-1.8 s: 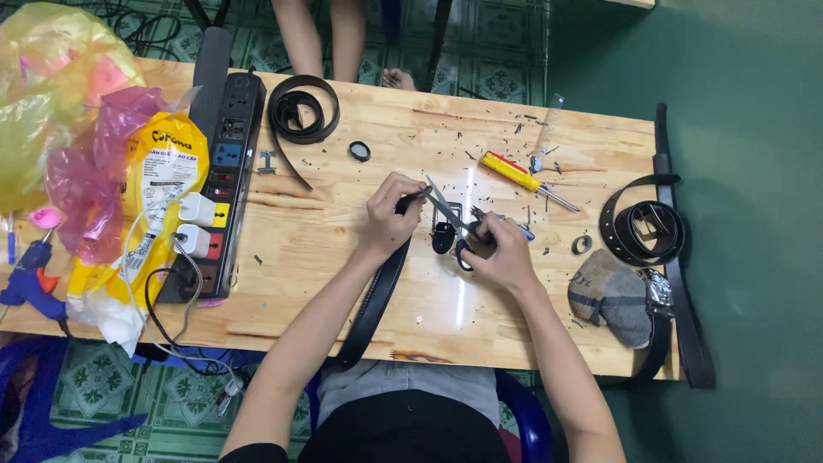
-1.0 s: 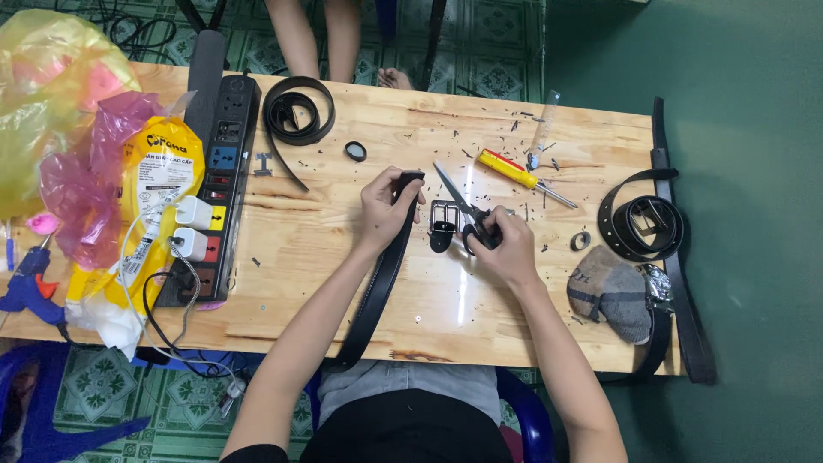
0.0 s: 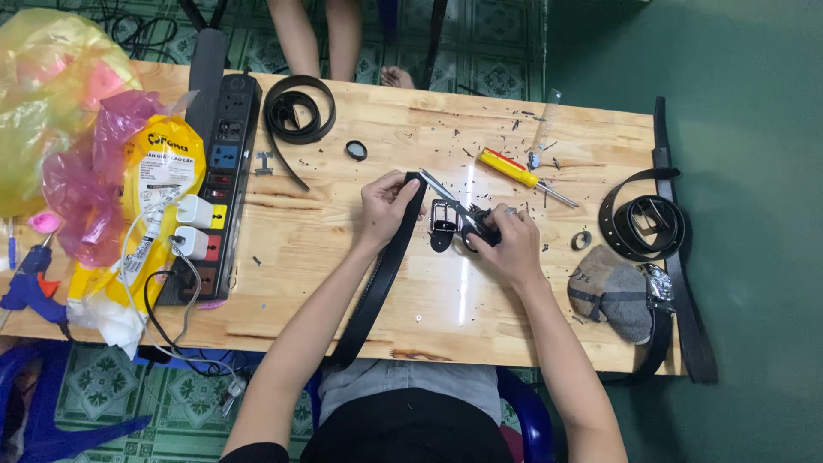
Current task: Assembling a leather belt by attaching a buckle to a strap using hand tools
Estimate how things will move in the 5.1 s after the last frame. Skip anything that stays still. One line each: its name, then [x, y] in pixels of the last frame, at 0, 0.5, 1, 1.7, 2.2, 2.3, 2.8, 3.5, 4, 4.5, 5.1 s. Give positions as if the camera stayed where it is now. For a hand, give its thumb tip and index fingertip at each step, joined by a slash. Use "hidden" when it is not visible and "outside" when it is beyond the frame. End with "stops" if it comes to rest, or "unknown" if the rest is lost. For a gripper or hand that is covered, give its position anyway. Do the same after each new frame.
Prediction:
black-handled scissors: [463, 213] [473, 208] [467, 212] [481, 204] [466, 213] [465, 213] [471, 211] [469, 211] [466, 211] [468, 211] [486, 195]
right hand: [469, 235]/[488, 228] [474, 234]/[496, 225] [467, 236]/[491, 227] [479, 229]/[502, 220] [469, 239]/[493, 229] [469, 238]/[492, 230] [478, 232]/[496, 228] [475, 237]/[495, 228] [478, 235]/[493, 227] [480, 233]/[495, 227] [484, 224]/[493, 226]

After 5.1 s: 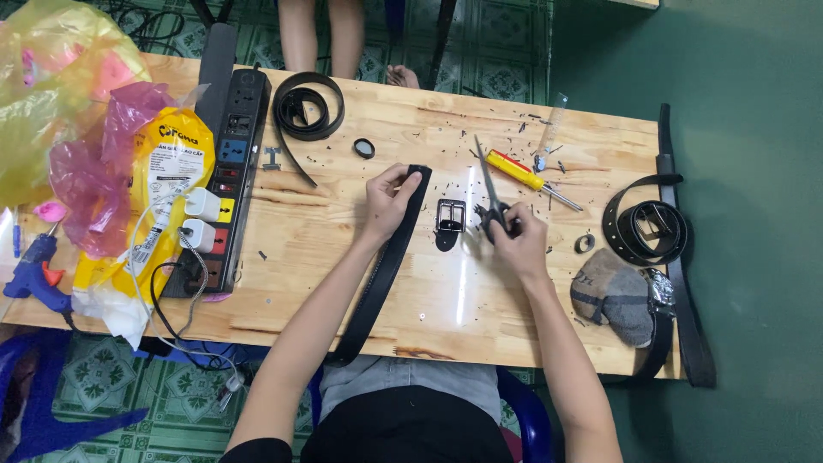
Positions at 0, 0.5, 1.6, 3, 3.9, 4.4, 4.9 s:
black-handled scissors: [492, 197] [474, 211] stops
left hand: [418, 173]/[421, 174] [421, 175]/[424, 176] [422, 176]/[427, 176] [416, 173]/[416, 155] [416, 181]/[408, 151] stops
right hand: [490, 226]/[499, 227] [479, 239]/[502, 228] stops

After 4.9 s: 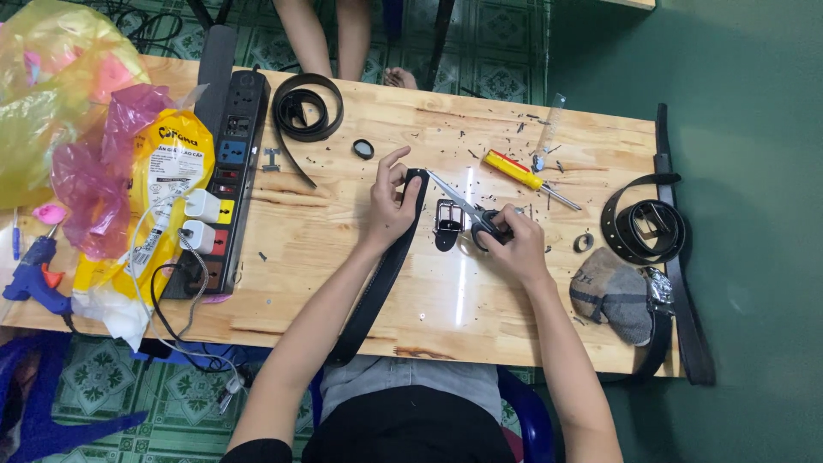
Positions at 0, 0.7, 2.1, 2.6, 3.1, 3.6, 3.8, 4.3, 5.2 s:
black leather belt strap: [373, 296] [373, 297] [372, 297] [381, 296] [389, 300] [389, 301] [389, 301] [387, 302] [381, 304]
black-handled scissors: [471, 211] [488, 204] [475, 212] [477, 202] [473, 207] [472, 207] [472, 207] [472, 208] [482, 198]
left hand: [412, 178]/[406, 151] [418, 178]/[414, 160] [413, 176]/[411, 159] [429, 183]/[410, 150] [445, 193]/[424, 155] [446, 194]/[423, 157] [447, 195]/[428, 158] [447, 194]/[428, 158] [428, 185]/[441, 184]

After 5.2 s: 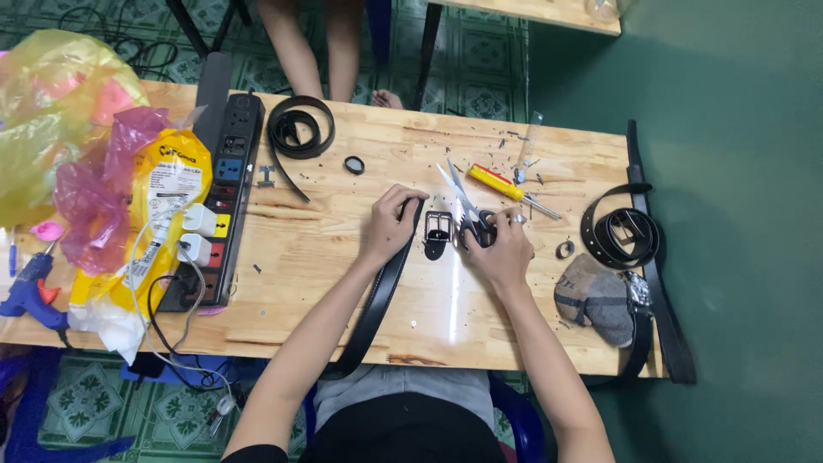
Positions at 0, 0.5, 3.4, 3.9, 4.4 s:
black leather belt strap: [374, 311] [373, 312] [404, 316] [405, 296] [429, 359]
right hand: [467, 234]/[490, 226] [466, 238]/[486, 226] [652, 98]/[624, 106] [620, 67]/[611, 66] [553, 168]/[539, 136]

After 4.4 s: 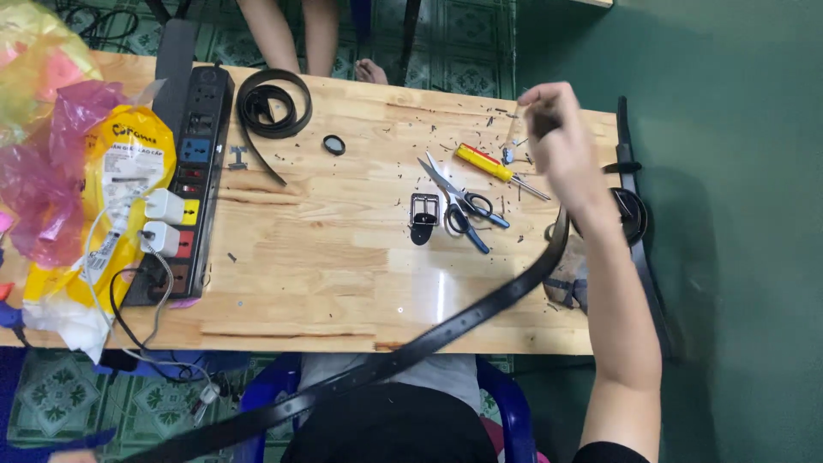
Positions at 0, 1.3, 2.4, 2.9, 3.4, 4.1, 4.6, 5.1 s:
black leather belt strap: [411, 352] [396, 384] [396, 404] [403, 408] [417, 417] [374, 404] [423, 399] [410, 398]
right hand: [544, 149]/[528, 112] [451, 196]/[441, 180] [433, 146]/[449, 138] [471, 191]/[451, 163] [451, 192]/[456, 168] [448, 185]/[434, 167] [443, 192]/[426, 206] [422, 206]/[418, 231]

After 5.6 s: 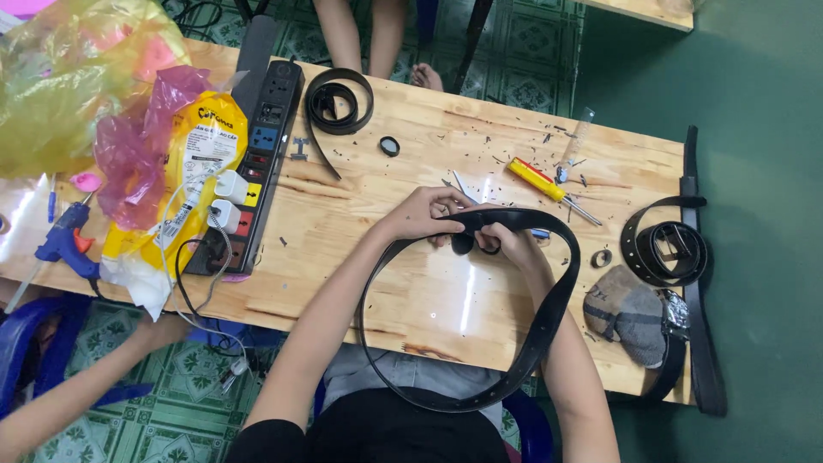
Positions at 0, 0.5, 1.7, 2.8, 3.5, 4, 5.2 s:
black leather belt strap: [440, 401] [446, 408] [445, 417] [449, 420] [459, 422] [445, 422] [456, 433]
left hand: [463, 231]/[473, 208] [461, 219]/[470, 183] [414, 172]/[413, 151] [411, 170]/[405, 146] [413, 177]/[411, 148] [415, 170]/[412, 147] [430, 203]/[444, 181]
right hand: [471, 224]/[468, 246] [468, 207]/[469, 227] [534, 218]/[507, 206] [474, 248]/[466, 249] [430, 280]/[442, 271] [449, 272]/[445, 252] [478, 236]/[477, 262]

